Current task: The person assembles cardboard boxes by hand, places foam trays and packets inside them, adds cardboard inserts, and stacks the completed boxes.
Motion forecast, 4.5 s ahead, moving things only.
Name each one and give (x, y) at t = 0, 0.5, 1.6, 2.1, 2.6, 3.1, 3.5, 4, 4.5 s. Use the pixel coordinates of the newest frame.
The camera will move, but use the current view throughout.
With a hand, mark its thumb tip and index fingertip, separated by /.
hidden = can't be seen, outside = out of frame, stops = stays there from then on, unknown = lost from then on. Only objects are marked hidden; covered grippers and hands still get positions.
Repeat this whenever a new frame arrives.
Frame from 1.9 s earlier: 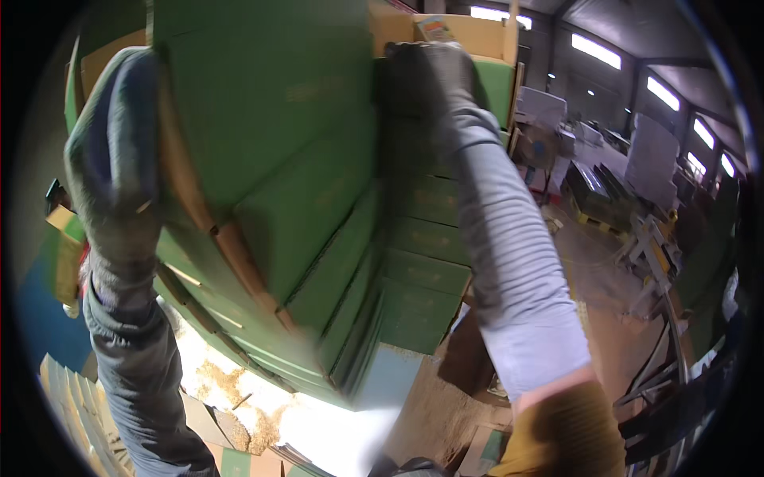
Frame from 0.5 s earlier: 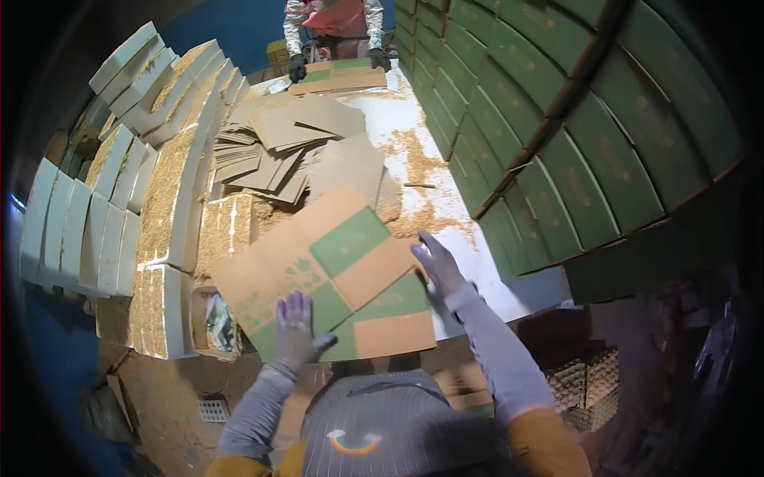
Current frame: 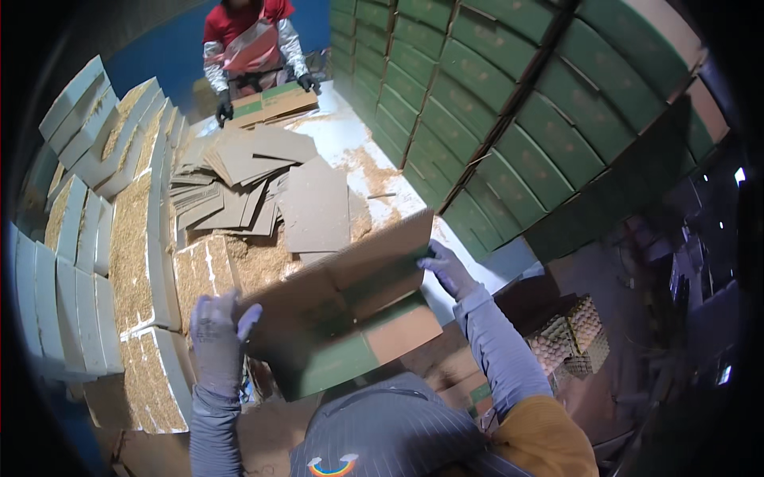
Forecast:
green and brown cardboard box: (340, 296) (349, 328) (355, 312) (366, 315) (359, 321) (343, 331) (339, 324) (340, 337) (340, 337)
white foam tray with husks: (205, 274) (205, 274) (205, 274) (212, 279) (195, 288) (317, 242) (330, 333) stops
flat cardboard insert: (318, 207) (318, 207) (318, 207) (318, 207) (318, 207) (318, 207) (318, 207) (316, 203) (337, 308)
left hand: (255, 311)/(233, 290) (256, 310)/(248, 290) (280, 306)/(284, 294) (229, 309)/(211, 309) (202, 296)/(200, 295) (258, 280)/(223, 260) (295, 357)/(251, 332) (274, 363)/(252, 345) (218, 369)/(212, 378)
right hand: (420, 261)/(413, 246) (410, 320)/(412, 311) (411, 228)/(395, 216) (416, 246)/(409, 247) (409, 259)/(404, 244) (351, 223)/(345, 230) (358, 242)/(357, 251) (336, 190)/(340, 186) (369, 341)/(357, 340)

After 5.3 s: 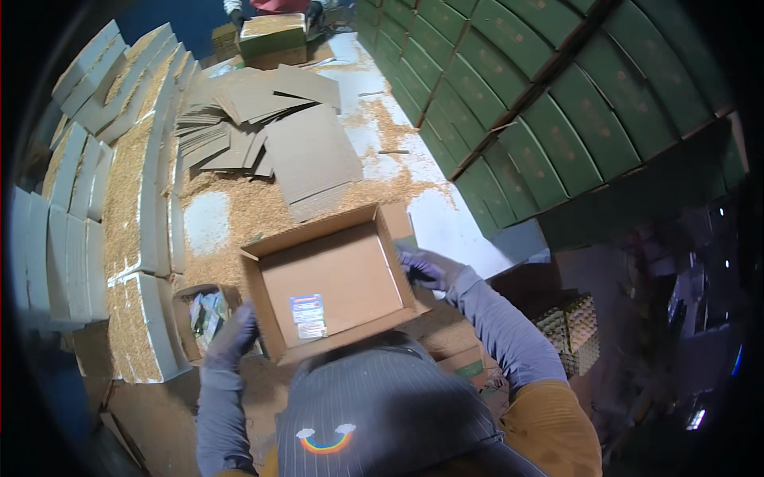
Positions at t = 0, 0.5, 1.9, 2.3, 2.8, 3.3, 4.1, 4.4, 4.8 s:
green and brown cardboard box: (331, 284) (393, 287) (488, 246) stops
green and brown cardboard box: (401, 229) (401, 229) (299, 283) (331, 347) (298, 296) (324, 276) (359, 272) stops
flat cardboard insert: (331, 284) (403, 289) (481, 251) stops
small printed packet: (308, 316) (351, 310) hidden hidden hidden hidden hidden hidden hidden
left hand: (258, 299)/(259, 289) (321, 288)/(311, 269) (231, 275)/(225, 273) (284, 344)/(284, 319) (256, 309)/(244, 272) (283, 248)/(267, 212) (218, 303)/(192, 296) (148, 366)/(140, 365) (136, 360)/(143, 373)
right hand: (395, 251)/(395, 242) (444, 286)/(443, 265) (389, 222)/(384, 190) (394, 278)/(391, 261) (386, 270)/(398, 263) (416, 300)/(384, 281) (405, 203)/(400, 207) (405, 196)/(399, 195) (399, 197)/(393, 196)

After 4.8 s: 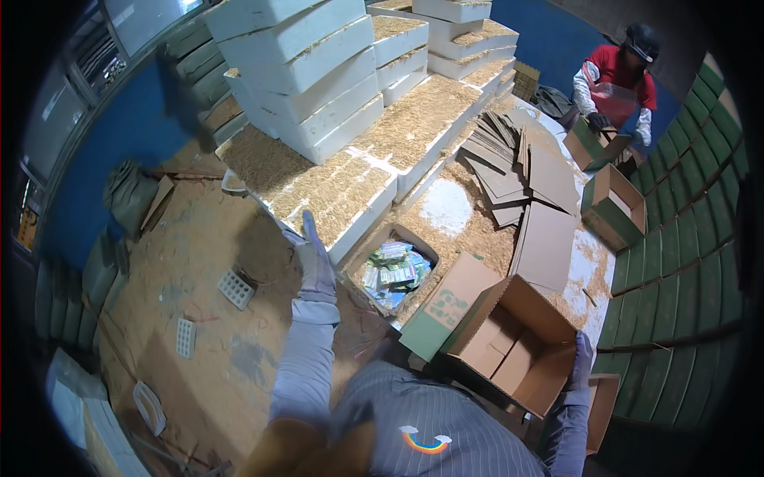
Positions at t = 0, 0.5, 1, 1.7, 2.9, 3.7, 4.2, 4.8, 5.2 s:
green and brown cardboard box: (513, 346) (515, 343) (566, 369) (507, 349) (531, 349) (549, 463) (588, 430) (608, 413) (608, 413)
green and brown cardboard box: (449, 304) (449, 304) (449, 304) (449, 304) (449, 304) (449, 304) (449, 304) (501, 335) (497, 334)
white foam tray with husks: (334, 199) (444, 234) (526, 338) (503, 349) hidden hidden hidden hidden hidden
flat cardboard insert: (544, 246) (544, 246) (544, 246) (546, 249) (509, 349) outside (575, 438) (600, 419) (600, 419)
left hand: (302, 213)/(282, 223) (374, 269)/(373, 229) (502, 330)/(491, 282) (389, 266)/(384, 253) (479, 336)/(483, 325) (581, 336)/(581, 333) (556, 372)/(563, 365) (434, 369)/(454, 336) (447, 368)/(464, 337)
right hand: (579, 330)/(575, 325) (577, 328)/(570, 326) (580, 322)/(567, 323) (564, 270)/(565, 270) (558, 374)/(564, 364) outside (555, 466)/(561, 460) (535, 358)/(561, 358) (550, 341)/(561, 341)

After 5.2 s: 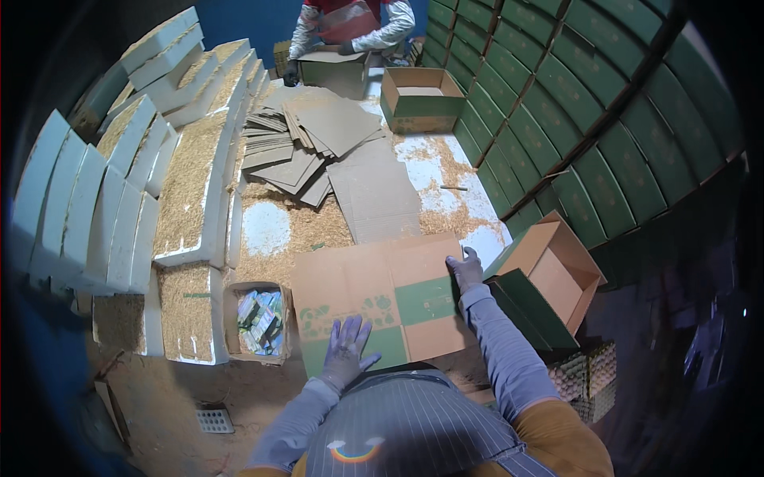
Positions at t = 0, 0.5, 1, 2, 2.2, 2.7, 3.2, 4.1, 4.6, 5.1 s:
green and brown cardboard box: (380, 302) (397, 321) (371, 349) (415, 288) (396, 283) (407, 301) (397, 299) (397, 295) (381, 305) (381, 305)
white foam tray with husks: (189, 312) (189, 312) (189, 312) (189, 312) (189, 312) (189, 312) (191, 322) (397, 296) (377, 306) (377, 306)
flat cardboard insert: (374, 191) (374, 191) (374, 191) (374, 191) (374, 191) (374, 191) (374, 191) (374, 191) (380, 194) (404, 187)
left hand: (378, 352)/(366, 319) (340, 318)/(316, 309) (344, 313)/(351, 299) (380, 343)/(393, 289) (363, 315)/(367, 280) (227, 322)/(196, 328) (188, 357)/(184, 354) (357, 314)/(346, 280) (308, 324)/(299, 309) (255, 315)/(241, 313)
right hand: (447, 256)/(459, 246) (475, 256)/(491, 225) (468, 317)/(466, 307) (462, 272)/(472, 229) (470, 246)/(472, 212) (475, 232)/(466, 238) (471, 229)/(463, 233) (449, 234)/(442, 240) (407, 207)/(415, 201) (461, 211)/(453, 191)

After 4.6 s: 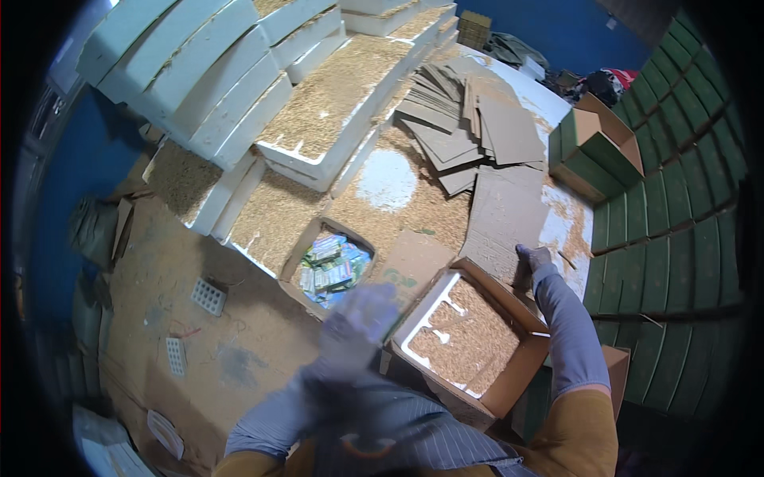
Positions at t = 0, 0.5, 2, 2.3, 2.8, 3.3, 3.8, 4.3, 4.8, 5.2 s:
green and brown cardboard box: (609, 376) (609, 376) (609, 376) (601, 416) (573, 423) stops
green and brown cardboard box: (468, 342) (468, 342) (483, 470) outside (603, 412) stops
green and brown cardboard box: (412, 268) (412, 268) (412, 268) (412, 268) (412, 268) (452, 321) (498, 336) (482, 364) (478, 343) (491, 353)
flat cardboard insert: (506, 217) (567, 257) outside outside (598, 420) (607, 417) stops
small printed packet: hidden (307, 256) hidden outside (575, 387) (599, 404) stops
left hand: (384, 308)/(385, 289) (330, 259)/(315, 248) (514, 331)/(528, 313) (565, 368)/(560, 346) (514, 356)/(529, 332) (402, 361)/(414, 324) (444, 274)/(445, 227) (430, 314)/(422, 301) (475, 304)/(509, 304) (440, 362)/(478, 325)
right hand: (520, 244)/(529, 243) (583, 303)/(592, 284) outside/(462, 476) outside (553, 451)/(558, 441) (498, 322)/(525, 319) (579, 329)/(581, 330) (510, 377)/(519, 365) (475, 367)/(468, 350) (530, 353)/(547, 329)

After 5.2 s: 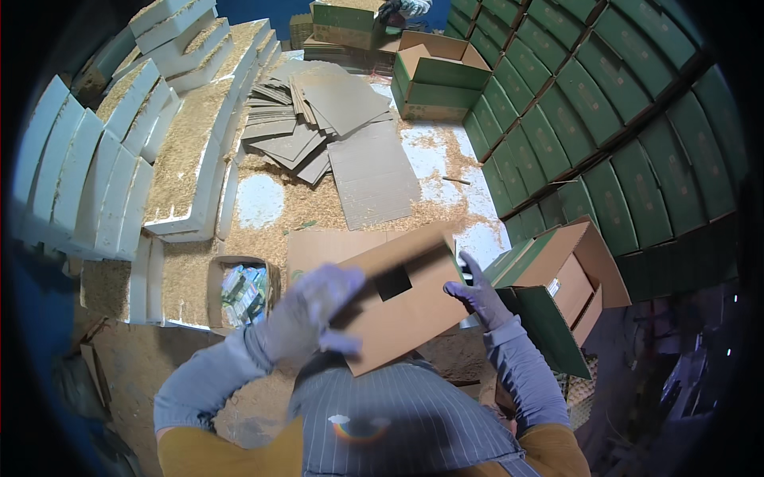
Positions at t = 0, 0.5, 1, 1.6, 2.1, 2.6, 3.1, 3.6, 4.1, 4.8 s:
green and brown cardboard box: (394, 298) (383, 300) (397, 295) (396, 289) (387, 330) (375, 305) (359, 308) stops
white foam tray with husks: (187, 281) (187, 281) (194, 285) (198, 306) (377, 258) (367, 303) (363, 310) (363, 310) (363, 310) hidden
flat cardboard insert: (374, 175) (374, 175) (374, 175) (374, 175) (374, 175) (374, 175) (374, 175) (403, 165) (423, 175) (358, 306)
small printed packet: hidden hidden hidden hidden hidden hidden hidden hidden (182, 279) (325, 302)
small carton of packets: (242, 293) (242, 293) (242, 293) (242, 293) (242, 293) (242, 293) (242, 293) (238, 305) (195, 289) (179, 289)
left hand: (355, 330)/(361, 280) (324, 278)/(311, 258) (192, 315)/(179, 326) (161, 352)/(171, 335) (312, 264)/(315, 238) (304, 304)/(281, 272) (322, 313)/(297, 283) (198, 305)/(193, 309) (183, 281)/(175, 282) (317, 319)/(320, 295)
right hand: (449, 280)/(460, 250) (459, 243)/(457, 237) (458, 256)/(458, 229) (467, 235)/(460, 236) (451, 219)/(439, 215) (425, 237)/(420, 236) (396, 194)/(410, 183) (437, 176)/(439, 173) (481, 246)/(484, 226) (382, 349)/(382, 341)

